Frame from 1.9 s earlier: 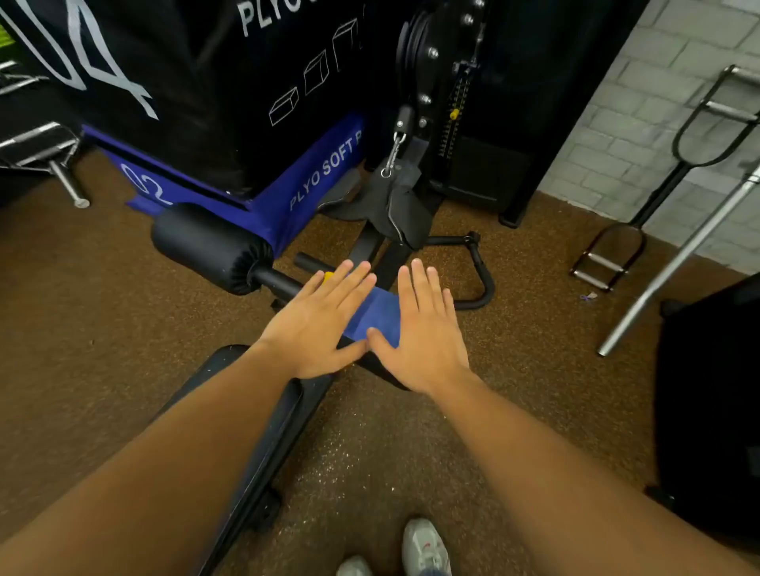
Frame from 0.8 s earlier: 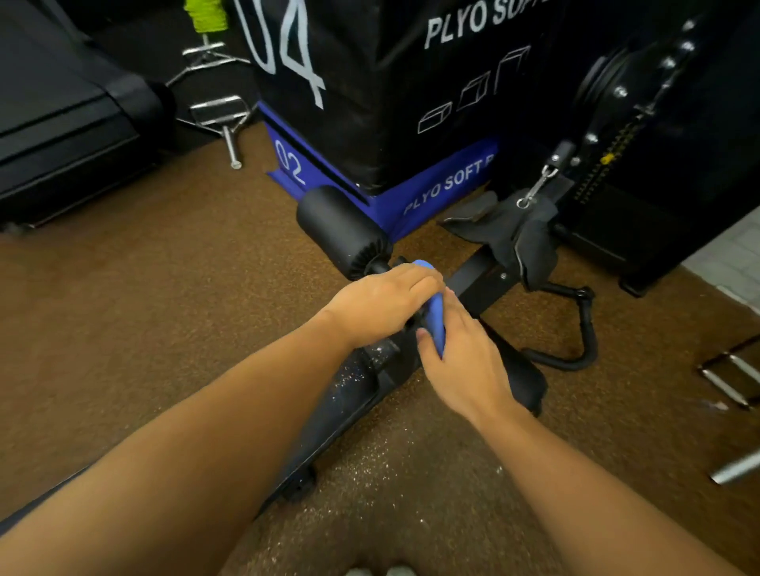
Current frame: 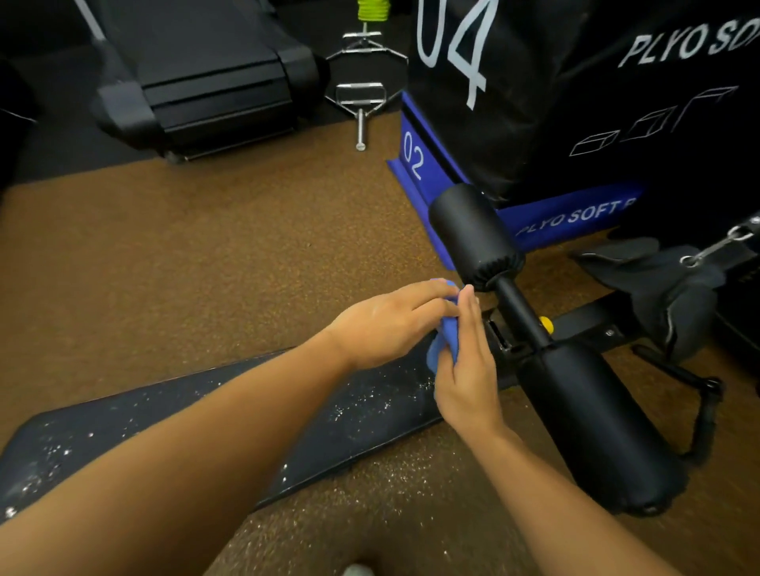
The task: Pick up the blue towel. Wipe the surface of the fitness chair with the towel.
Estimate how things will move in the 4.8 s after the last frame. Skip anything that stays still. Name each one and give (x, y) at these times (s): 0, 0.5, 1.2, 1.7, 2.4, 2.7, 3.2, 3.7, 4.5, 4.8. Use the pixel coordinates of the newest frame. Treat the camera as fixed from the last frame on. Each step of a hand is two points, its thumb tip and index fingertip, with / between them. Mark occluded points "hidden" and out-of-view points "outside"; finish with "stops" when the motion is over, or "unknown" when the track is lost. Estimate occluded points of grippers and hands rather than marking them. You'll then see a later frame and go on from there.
blue towel: (446, 333) (428, 372) (427, 366) (417, 374) (427, 362) (417, 366) (418, 364) (415, 387) (430, 365) (372, 382)
left hand: (434, 321)/(452, 307) (344, 358)/(333, 316) (341, 401)/(314, 363) (345, 401)/(317, 364) (345, 400)/(317, 364) (345, 400)/(317, 363) (336, 400)/(312, 365) (327, 400)/(304, 368) stops
right hand: (442, 344)/(467, 287) (441, 354)/(437, 342) (432, 353)/(442, 326) (400, 390)/(401, 339) (409, 355)/(423, 319) (402, 374)/(400, 331) (395, 360)/(406, 323) (402, 394)/(399, 348) (413, 360)/(424, 325) (345, 383)/(351, 343)

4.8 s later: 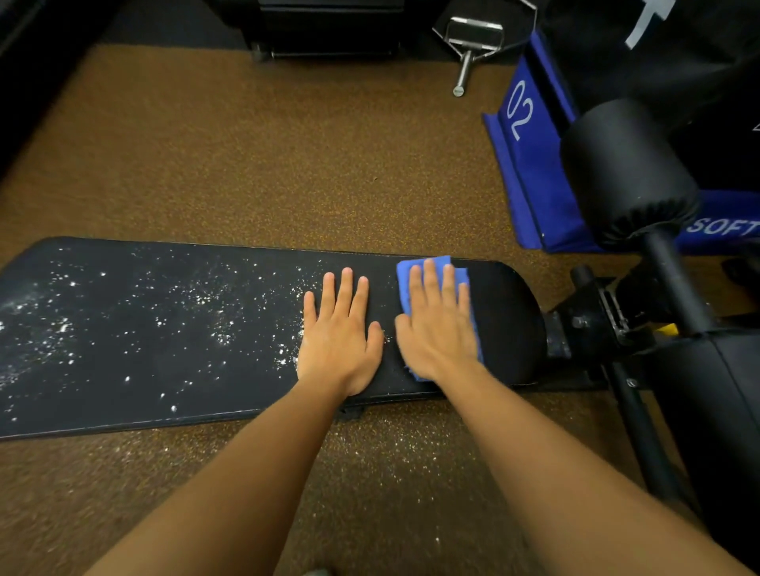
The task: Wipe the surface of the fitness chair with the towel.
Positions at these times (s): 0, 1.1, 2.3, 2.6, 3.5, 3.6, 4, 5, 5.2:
blue towel: (436, 317) (490, 348) (430, 319) (449, 339) (423, 301) (416, 318) (434, 327) (415, 322) (429, 347)
left hand: (374, 320)/(360, 275) (371, 321)/(359, 276) (372, 325)/(361, 276) (371, 323)/(359, 276) (367, 317)/(356, 273) (361, 316)/(352, 271) (361, 320)/(353, 273) (364, 317)/(346, 269) (363, 317)/(347, 270)
right hand: (403, 308)/(421, 265) (472, 357)/(480, 307) (398, 323)/(406, 274) (424, 341)/(440, 296) (389, 292)/(411, 251) (378, 311)/(395, 267) (409, 319)/(426, 278) (379, 323)/(391, 279) (408, 361)/(413, 314)

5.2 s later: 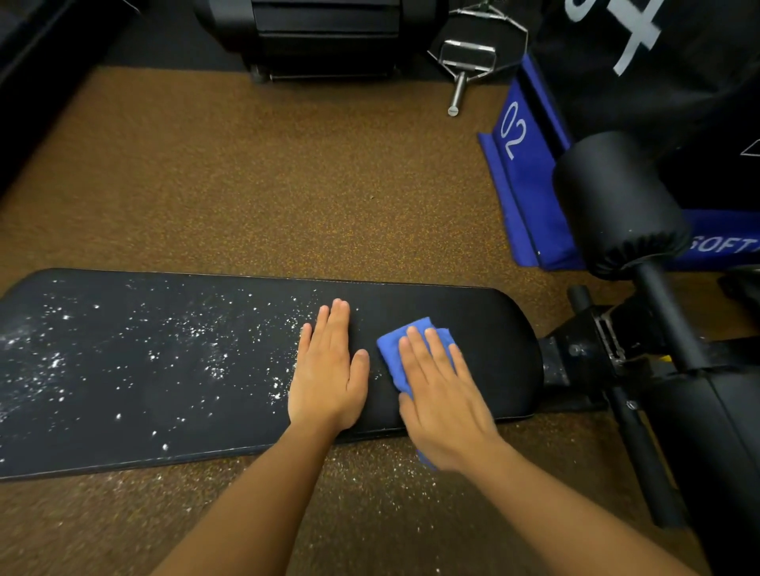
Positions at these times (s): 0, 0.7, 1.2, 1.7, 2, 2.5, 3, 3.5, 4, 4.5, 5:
blue towel: (425, 380) (399, 360) (400, 357) (396, 350) (370, 331) (394, 367) (340, 361) (388, 345) (355, 384) (381, 345) (384, 380)
left hand: (359, 350)/(342, 301) (370, 345)/(350, 303) (426, 353)/(406, 305) (425, 342)/(405, 293) (390, 321)/(375, 280) (419, 365)/(404, 326) (362, 354)/(344, 312) (409, 335)/(400, 290) (376, 383)/(361, 338) (397, 332)/(387, 292) (409, 373)/(392, 335)
right hand: (404, 394)/(410, 344) (411, 326)/(416, 285) (444, 328)/(462, 288) (442, 334)/(454, 294) stops

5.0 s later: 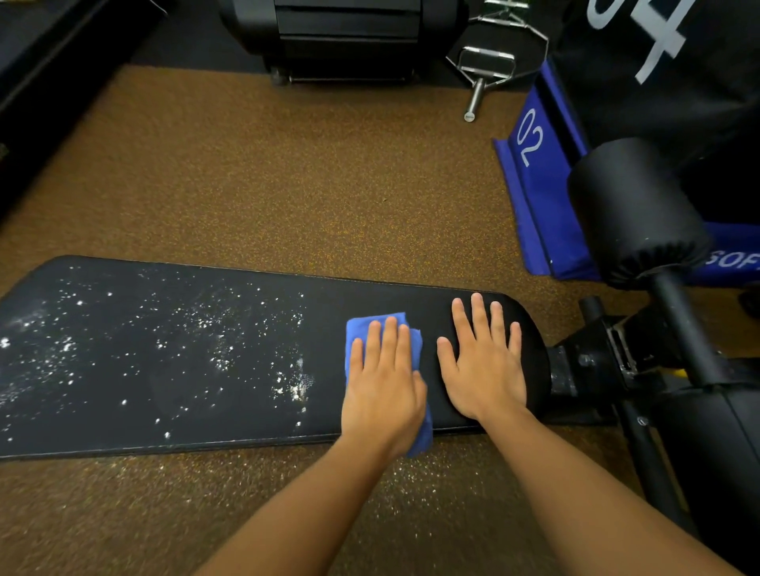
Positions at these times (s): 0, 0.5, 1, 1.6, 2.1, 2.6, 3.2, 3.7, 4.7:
blue towel: (387, 380) (337, 341) (395, 356) (371, 379) (363, 341) (355, 346) (338, 345) (350, 342) (321, 325)
left hand: (412, 374)/(397, 336) (355, 330)/(342, 296) (418, 346)/(408, 311) (393, 375)/(383, 335) (384, 327)/(373, 289) (371, 329)/(361, 285) (223, 332)/(214, 287) (229, 335)/(223, 293) (204, 337)/(209, 296)
right hand: (445, 338)/(461, 299) (445, 337)/(462, 297) (446, 339)/(461, 299) (446, 337)/(463, 296) (445, 337)/(462, 297) (442, 332)/(460, 293) (301, 334)/(322, 290) (311, 330)/(338, 287) (292, 305)/(318, 270)

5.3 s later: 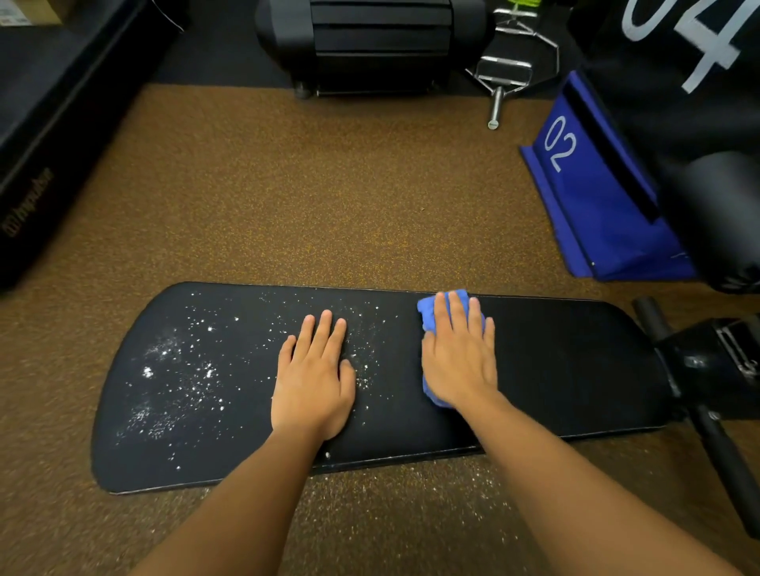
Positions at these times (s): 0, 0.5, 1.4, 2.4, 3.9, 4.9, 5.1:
blue towel: (452, 346) (424, 387) (420, 380) (413, 342) (384, 412) (360, 351) (336, 349)
left hand: (344, 356)/(338, 316) (343, 360)/(338, 320) (339, 361)/(337, 320) (337, 364)/(336, 320) (354, 360)/(343, 321) (380, 336)/(367, 298) (353, 341)/(341, 304)
right hand: (430, 330)/(443, 295) (396, 399)/(397, 354) (401, 375)/(403, 338) (386, 325)/(402, 288) (412, 365)/(421, 315) (425, 359)/(425, 324) (425, 358)/(424, 323)

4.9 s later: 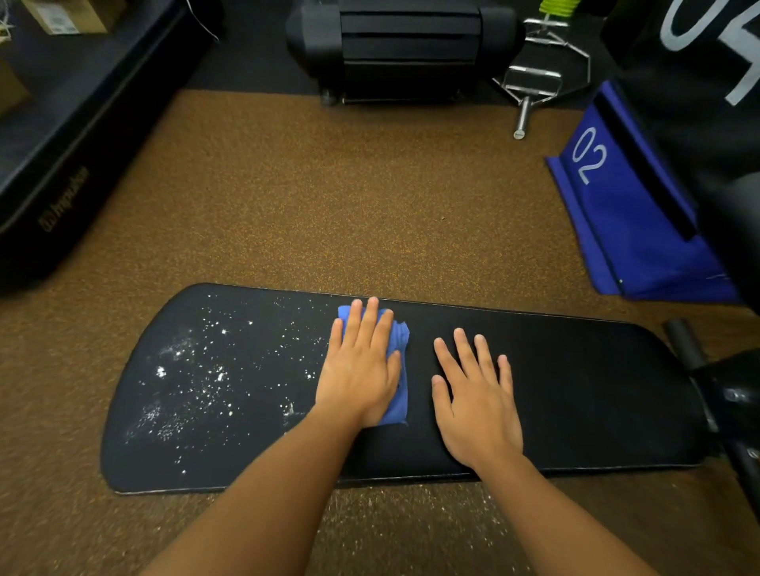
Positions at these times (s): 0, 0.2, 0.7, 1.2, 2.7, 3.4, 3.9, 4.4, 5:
blue towel: (373, 363) (348, 359) (379, 373) (325, 400) (299, 330) (324, 343) (302, 405) (289, 362) (304, 340)
left hand: (394, 349)/(383, 309) (366, 353)/(355, 313) (402, 365)/(391, 326) (347, 397)/(332, 352) (311, 319)/(306, 288) (336, 334)/(331, 292) (324, 408)/(316, 360) (303, 356)/(295, 318) (320, 333)/(318, 290)
right hand: (439, 376)/(441, 339) (439, 375)/(440, 337) (438, 377)/(441, 340) (432, 373)/(441, 332) (416, 371)/(429, 327) stops

